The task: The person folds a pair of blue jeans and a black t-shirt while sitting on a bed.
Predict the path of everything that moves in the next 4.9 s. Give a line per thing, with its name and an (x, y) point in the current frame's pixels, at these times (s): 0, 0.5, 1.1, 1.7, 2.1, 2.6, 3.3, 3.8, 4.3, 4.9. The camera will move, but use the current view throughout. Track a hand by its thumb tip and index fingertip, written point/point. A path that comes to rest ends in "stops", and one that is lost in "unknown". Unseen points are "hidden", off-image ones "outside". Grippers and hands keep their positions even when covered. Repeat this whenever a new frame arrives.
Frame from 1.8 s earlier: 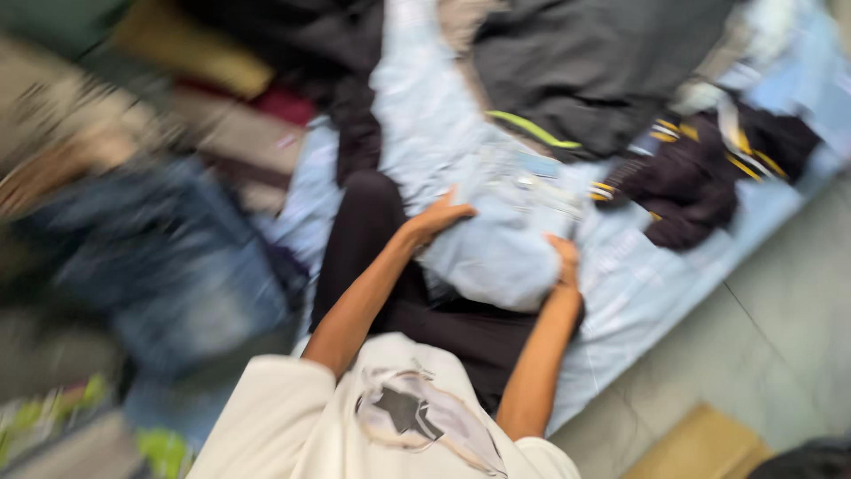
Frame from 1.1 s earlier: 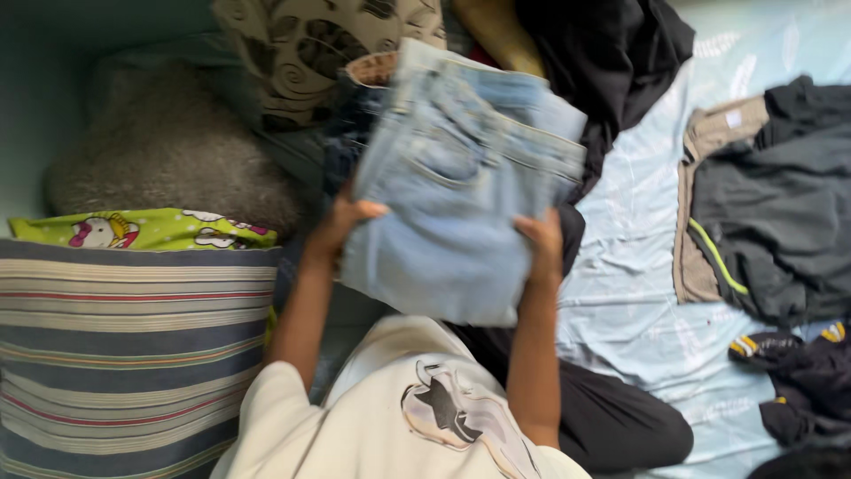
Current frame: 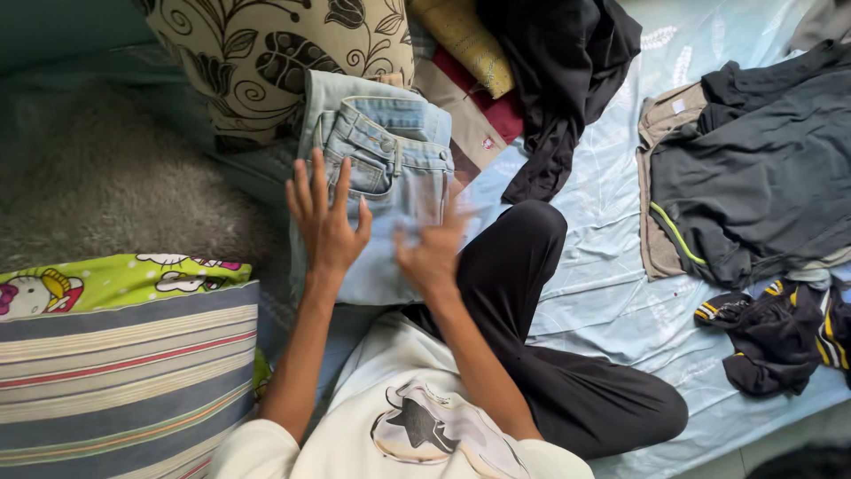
black t-shirt with yellow print: (755, 186) (755, 186) (755, 186) outside (809, 359) (791, 389) (748, 363) (757, 389) (751, 394) (697, 350)
left hand: (358, 198)/(337, 160) (435, 218)/(415, 181) (639, 292)/(643, 273) (702, 321)/(713, 314) (675, 370)/(725, 351) (677, 377)/(699, 376) (671, 348)/(672, 353) (712, 333)/(706, 316) (657, 344)/(658, 345) (653, 335)/(666, 308)
right hand: (397, 225)/(416, 192) (456, 279)/(452, 251) (644, 354)/(644, 346) (809, 388)/(812, 389) (683, 403)/(684, 402) (721, 470)/(728, 463) (707, 403)/(728, 402) (741, 424)/(724, 417) (785, 472)/(763, 461) (666, 387)/(675, 387)

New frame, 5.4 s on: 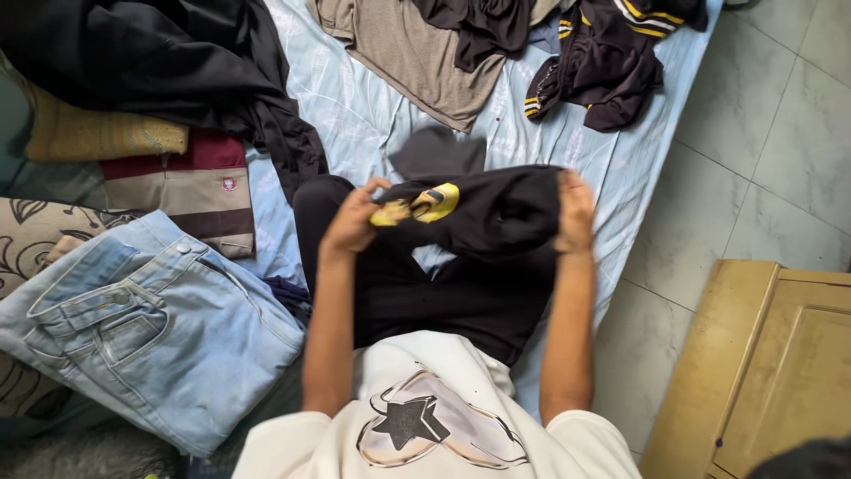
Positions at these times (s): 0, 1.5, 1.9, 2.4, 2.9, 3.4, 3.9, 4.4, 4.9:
black t-shirt with yellow print: (468, 206) (453, 168) (431, 175) (473, 189) (437, 205) (468, 174) (425, 185) (439, 226) (471, 218)
left hand: (388, 206)/(393, 186) (340, 157)/(351, 155) (409, 222)/(394, 202) (378, 189)/(386, 183) (423, 214)/(420, 206) (349, 181)/(344, 185) (387, 184)/(395, 188) (386, 174)/(371, 160) (386, 192)/(385, 192)
right hand: (566, 174)/(554, 175) (571, 186)/(573, 182) (448, 202)/(452, 185) (563, 173)/(557, 167) (452, 206)/(454, 201) (581, 162)/(580, 168) (434, 217)/(437, 224) (501, 208)/(483, 213) (566, 198)/(559, 208)

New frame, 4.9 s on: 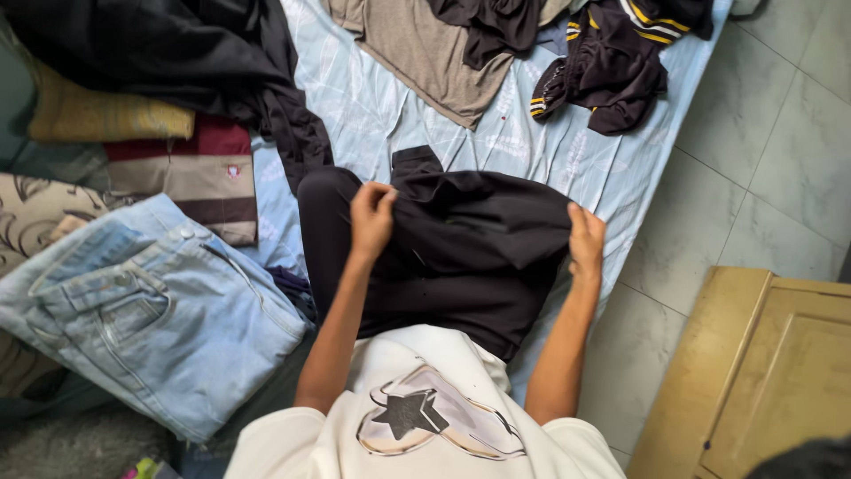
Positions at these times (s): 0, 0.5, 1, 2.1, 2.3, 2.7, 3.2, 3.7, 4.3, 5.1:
black t-shirt with yellow print: (476, 220) (465, 213) (467, 190) (410, 177) (415, 179) (429, 171) (472, 141) (549, 164) (519, 160) (487, 148)
left hand: (393, 190)/(392, 191) (457, 234)/(442, 205) (357, 124)/(353, 119) (403, 299)/(410, 268) (373, 271)/(389, 251) (330, 244)/(339, 212) (271, 62)/(278, 28) (355, 205)/(361, 181) (399, 149)/(407, 151) (296, 180)/(291, 173)
right hand: (571, 203)/(563, 213) (473, 223)/(479, 208) (595, 194)/(584, 186) (501, 199)/(502, 193) (494, 207)/(498, 188) (566, 172)/(567, 168) (701, 86)/(693, 96) (634, 287)/(630, 285) (585, 272)/(589, 266) (628, 330)/(613, 307)

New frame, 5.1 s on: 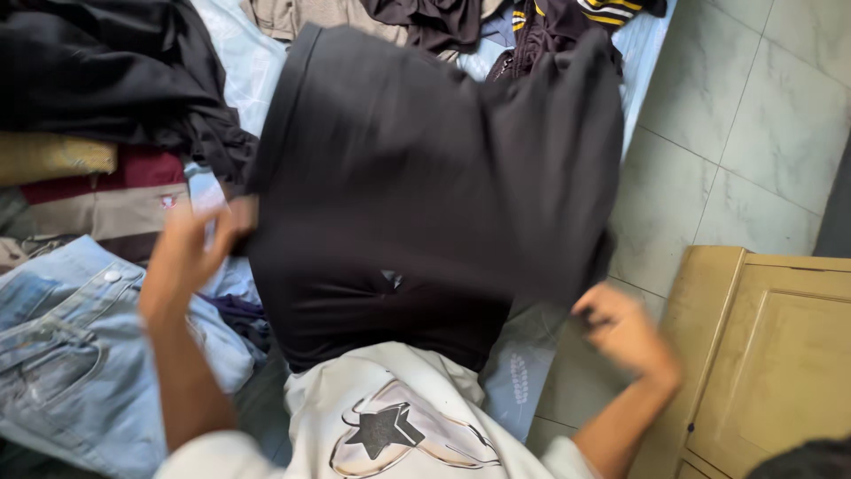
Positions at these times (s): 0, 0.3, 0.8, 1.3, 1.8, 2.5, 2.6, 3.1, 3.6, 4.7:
black t-shirt with yellow print: (436, 166) (410, 272) (415, 285) (404, 253) (410, 246) (400, 239) (400, 237) (402, 231) (414, 229) (419, 152)
left hand: (232, 222)/(225, 215) (254, 294)/(239, 293) (340, 206)/(334, 197) (310, 133)/(295, 133) (299, 118)/(297, 117) (302, 122)/(301, 114) (313, 132)/(309, 123) (310, 122)/(308, 116) (302, 110)/(292, 108) (344, 152)/(330, 137)
right hand: (597, 337)/(581, 315) (516, 332)/(516, 330) (515, 192)/(521, 191) (505, 194)/(511, 199) (546, 156)/(549, 157) (503, 152)/(515, 148) (502, 159)/(515, 154) (558, 128)/(574, 121) (568, 129)/(566, 138) (512, 170)/(516, 167)

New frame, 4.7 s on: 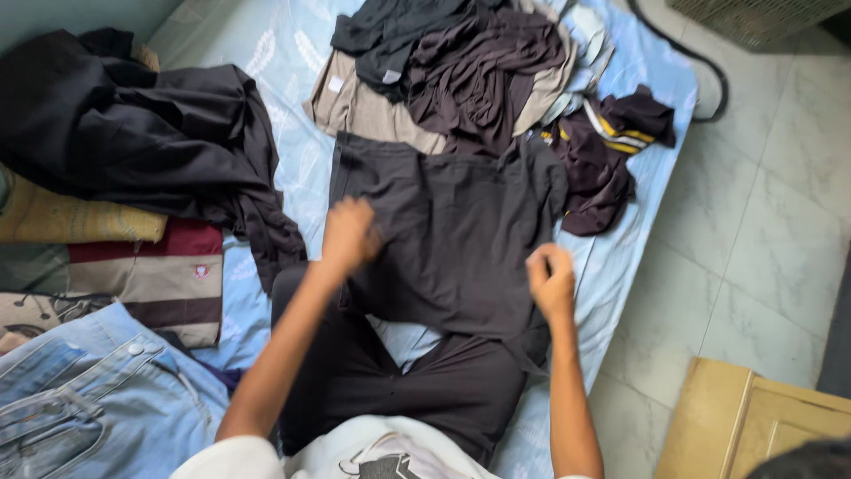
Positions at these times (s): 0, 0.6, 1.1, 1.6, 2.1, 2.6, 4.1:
black t-shirt with yellow print: (445, 237) (457, 231) (439, 253) (603, 129) (459, 204) (473, 180) (466, 203)
left hand: (375, 232)/(364, 219) (354, 297)/(367, 281) (254, 243)/(258, 235) (281, 61)/(277, 66) (305, 251)/(309, 241) (342, 153)/(344, 154) (543, 255)/(561, 252)
right hand: (535, 260)/(538, 258) (560, 337)/(549, 325) (628, 333)/(620, 313) (792, 247)/(785, 213) (578, 340)/(570, 323) (623, 225)/(629, 210) (576, 245)/(583, 228)

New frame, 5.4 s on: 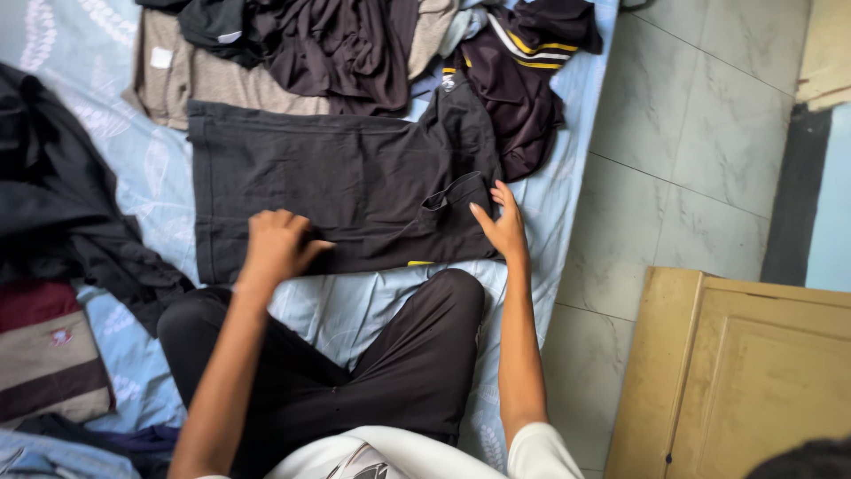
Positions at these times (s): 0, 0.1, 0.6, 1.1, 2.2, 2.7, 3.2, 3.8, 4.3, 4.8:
black t-shirt with yellow print: (348, 190) (348, 191) (352, 193) (355, 182) (340, 200) (352, 196) (345, 198) (335, 204) (339, 197) (360, 223)
left hand: (327, 245)/(304, 230) (280, 246)/(262, 230) (210, 224)/(200, 232) (230, 248)/(214, 238) (426, 205)/(418, 189) (454, 233)/(452, 197) (453, 240)/(461, 233) (417, 256)/(418, 236) (254, 147)/(230, 114) (217, 236)/(221, 215)
right hand: (477, 208)/(498, 183) (468, 203)/(491, 184) (513, 187)/(515, 189) (491, 245)/(505, 233) (496, 230)/(497, 221) (502, 237)/(495, 228) (499, 234)/(503, 227) (473, 259)/(467, 245) (443, 112)/(473, 86) (505, 253)/(497, 238)

